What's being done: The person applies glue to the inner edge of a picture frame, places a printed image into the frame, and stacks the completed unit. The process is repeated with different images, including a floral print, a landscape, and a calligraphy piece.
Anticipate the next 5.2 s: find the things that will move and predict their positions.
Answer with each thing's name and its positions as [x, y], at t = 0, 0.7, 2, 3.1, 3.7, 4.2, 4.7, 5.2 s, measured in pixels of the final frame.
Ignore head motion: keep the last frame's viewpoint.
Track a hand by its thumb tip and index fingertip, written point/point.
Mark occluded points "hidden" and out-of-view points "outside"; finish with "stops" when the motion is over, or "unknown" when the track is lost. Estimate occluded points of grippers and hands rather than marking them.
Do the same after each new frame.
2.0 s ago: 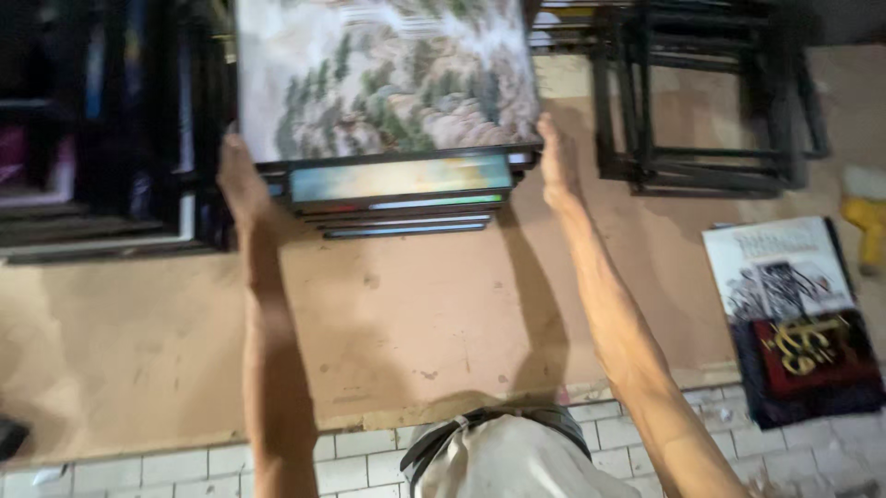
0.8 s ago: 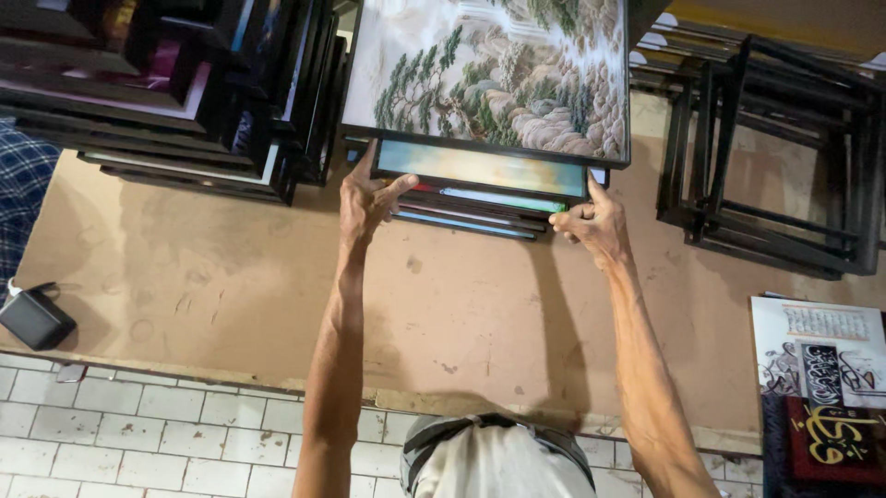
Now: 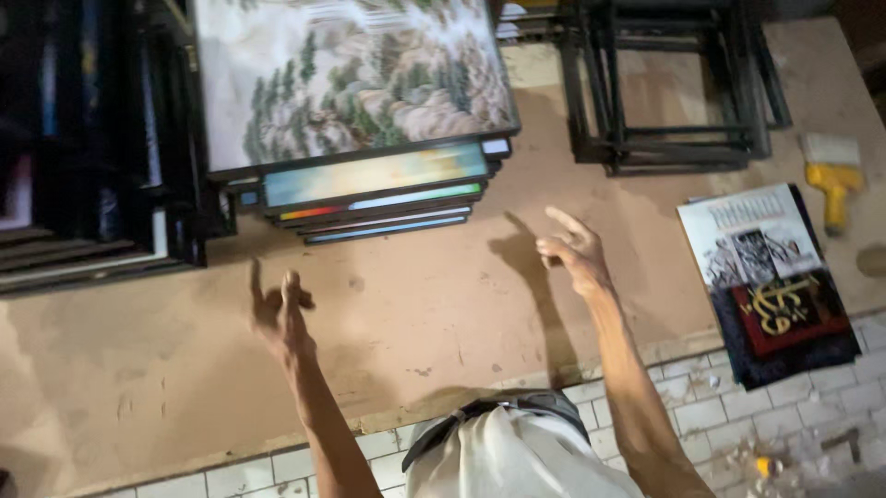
black rectangular picture frame: [678, 66] [678, 66] [556, 271] [580, 291] stops
yellowish glue squeeze bottle with purple nozzle: [872, 260] [872, 260] [864, 261] [569, 300] [552, 314] [551, 298] [543, 231] [534, 203]
left hand: [299, 276]/[258, 261] [559, 249]/[548, 235] [467, 318]/[453, 295] [537, 359]/[484, 338] stops
right hand: [544, 246]/[549, 215] [682, 276]/[675, 267] outside/[884, 229] [575, 318]/[555, 284] [553, 333]/[537, 299] [550, 315]/[539, 287] [538, 244]/[536, 227] [516, 221]/[519, 192]

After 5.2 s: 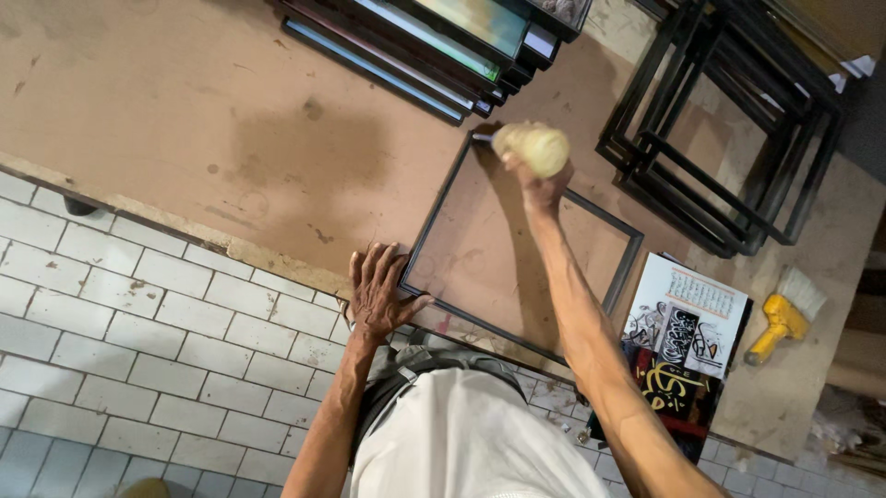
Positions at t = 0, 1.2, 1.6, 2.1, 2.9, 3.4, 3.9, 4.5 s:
yellowish glue squeeze bottle with purple nozzle: [533, 147] [589, 269] [555, 382] [575, 369] [465, 279] [601, 358] [740, 406] [753, 399]
left hand: [434, 298]/[403, 256] [414, 310]/[390, 259] [417, 314]/[392, 265] [416, 318]/[395, 267] [427, 313]/[401, 262] [413, 314]/[386, 270] [403, 306]/[379, 271] [525, 408]/[518, 395]
right hand: [505, 150]/[527, 124] [570, 273]/[599, 250] [544, 387]/[570, 359] [557, 385]/[578, 350] [451, 292]/[454, 274] [595, 366]/[593, 364] [764, 395]/[749, 373] [718, 375]/[699, 353]

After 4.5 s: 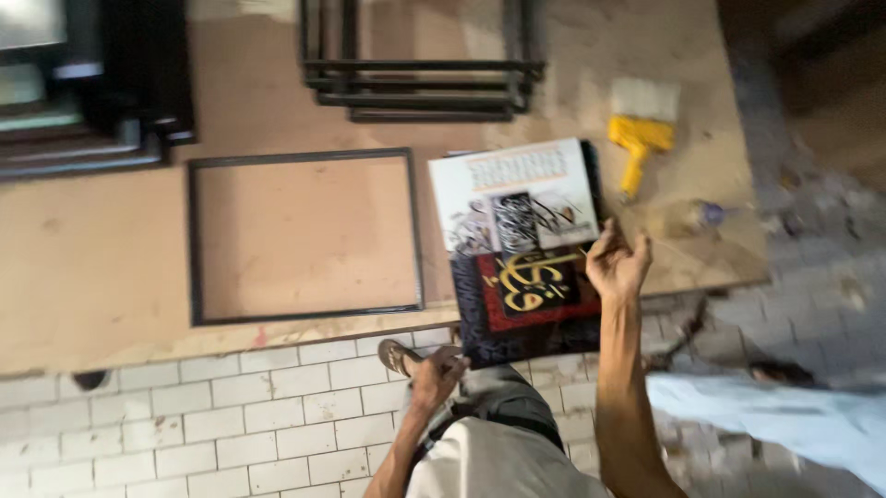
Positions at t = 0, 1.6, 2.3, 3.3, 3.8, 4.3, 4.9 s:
Arabic calligraphy print: [523, 249] [424, 200] [316, 278] [268, 269] [260, 262] stops
left hand: [465, 361]/[458, 352] [428, 307]/[406, 300] [334, 312]/[351, 313] [209, 307]/[197, 298] [215, 286]/[191, 277] [220, 285]/[191, 275] [215, 293]/[185, 279]
right hand: [641, 220]/[610, 209] [387, 129]/[392, 98] [588, 196]/[625, 175] [429, 239]/[440, 203] [407, 241]/[419, 203] [397, 239]/[405, 200] [397, 233]/[416, 197]

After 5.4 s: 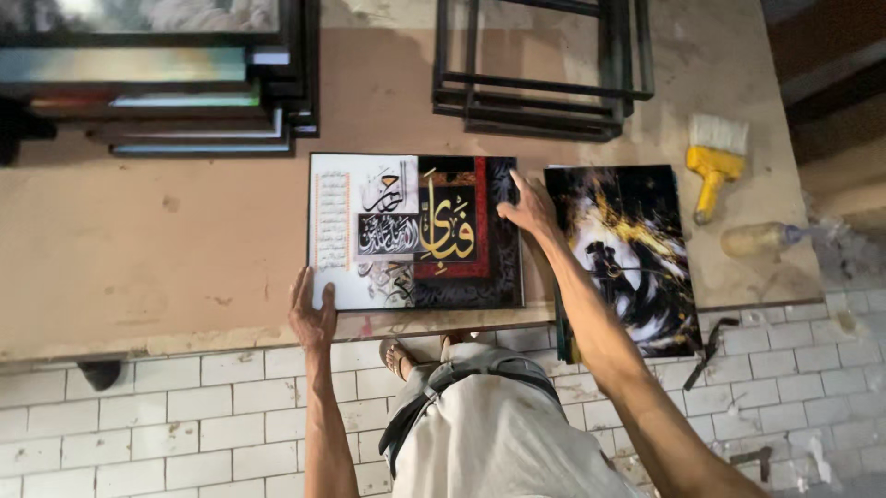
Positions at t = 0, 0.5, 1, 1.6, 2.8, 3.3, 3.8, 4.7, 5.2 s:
black rectangular picture frame: [415, 231] [415, 231] [415, 231] [415, 231] [401, 260] [357, 251] [382, 260] [190, 47] outside
Arabic calligraphy print: [415, 231] [416, 232] [413, 231] [413, 234] [402, 260] [358, 249] [383, 259] [203, 48] outside
left hand: [330, 276]/[307, 259] [335, 281]/[308, 264] [335, 280]/[307, 264] [321, 282]/[302, 270] [348, 347]/[301, 321] [296, 326]/[282, 335] [293, 337]/[297, 339] [152, 250]/[145, 231] [109, 84]/[96, 103]
right hand: [491, 202]/[509, 155] [487, 204]/[505, 144] [490, 202]/[503, 150] [491, 200]/[502, 154] [452, 206]/[452, 156] [382, 203]/[382, 156] [458, 236]/[460, 209] outside outside

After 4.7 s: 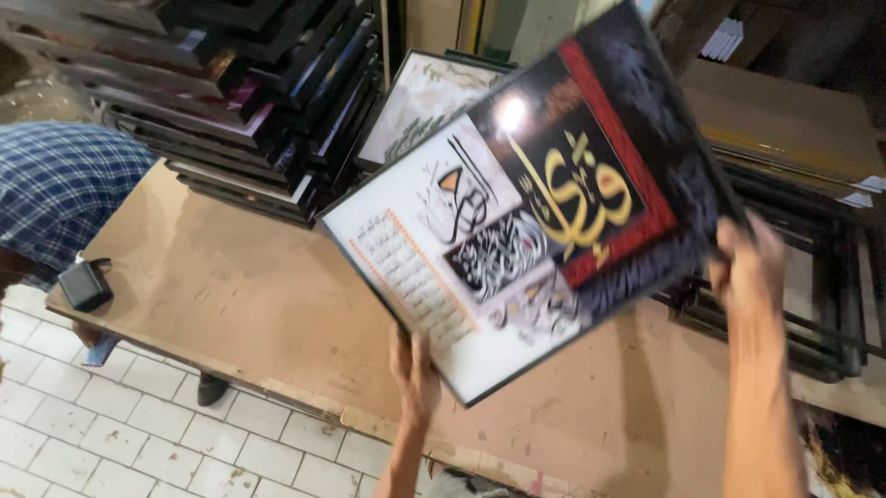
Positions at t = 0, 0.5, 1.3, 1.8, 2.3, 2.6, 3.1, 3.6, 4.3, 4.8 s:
black rectangular picture frame: [533, 214] [510, 132] [482, 134] [484, 151] stops
Arabic calligraphy print: [533, 214] [510, 132] [480, 138] [484, 151] stops
yellowish glue squeeze bottle with purple nozzle: outside outside outside outside outside outside outside outside [639, 439] [584, 433]
black rectangular picture frame: [777, 261] [777, 261] [777, 261] [777, 261] [777, 261] [745, 270] [728, 292] [600, 424] [613, 416] [613, 416]
left hand: [419, 337]/[414, 318] [462, 219]/[426, 219] [459, 206]/[437, 216] [427, 213]/[402, 206] [664, 318]/[662, 307] [694, 308]/[707, 286] [638, 350]/[650, 355] [513, 496]/[526, 487] [539, 482]/[506, 414] [548, 488]/[510, 406]
right hand: [720, 227]/[717, 217] [613, 55]/[612, 52] [736, 282]/[730, 277] [735, 460]/[728, 449] [736, 470]/[718, 448] outside outside outside [635, 464]/[627, 418] [574, 447]/[571, 410]

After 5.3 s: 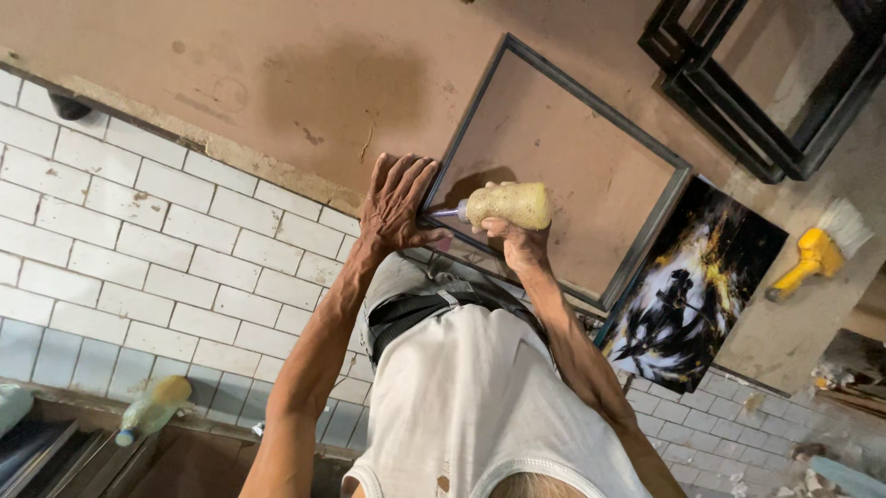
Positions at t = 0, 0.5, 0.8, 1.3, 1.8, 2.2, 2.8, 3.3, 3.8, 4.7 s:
yellowish glue squeeze bottle with purple nozzle: [507, 206] [539, 156] [567, 105] [592, 48] [616, 135] [699, 199] [645, 219] [594, 329] [607, 315] [479, 198]
left hand: [458, 238]/[435, 155] [457, 236]/[431, 157] [453, 237]/[428, 163] [450, 239]/[438, 174] [450, 239]/[435, 168] [433, 240]/[425, 169] [440, 247]/[427, 174] stops
right hand: [487, 223]/[504, 182] [518, 167]/[533, 137] [546, 119]/[558, 94] [557, 59]/[596, 16] [586, 134]/[625, 111] [671, 191]/[692, 182] [622, 218]/[662, 192] [580, 328]/[609, 305] [583, 327]/[613, 299] [459, 219]/[466, 202]

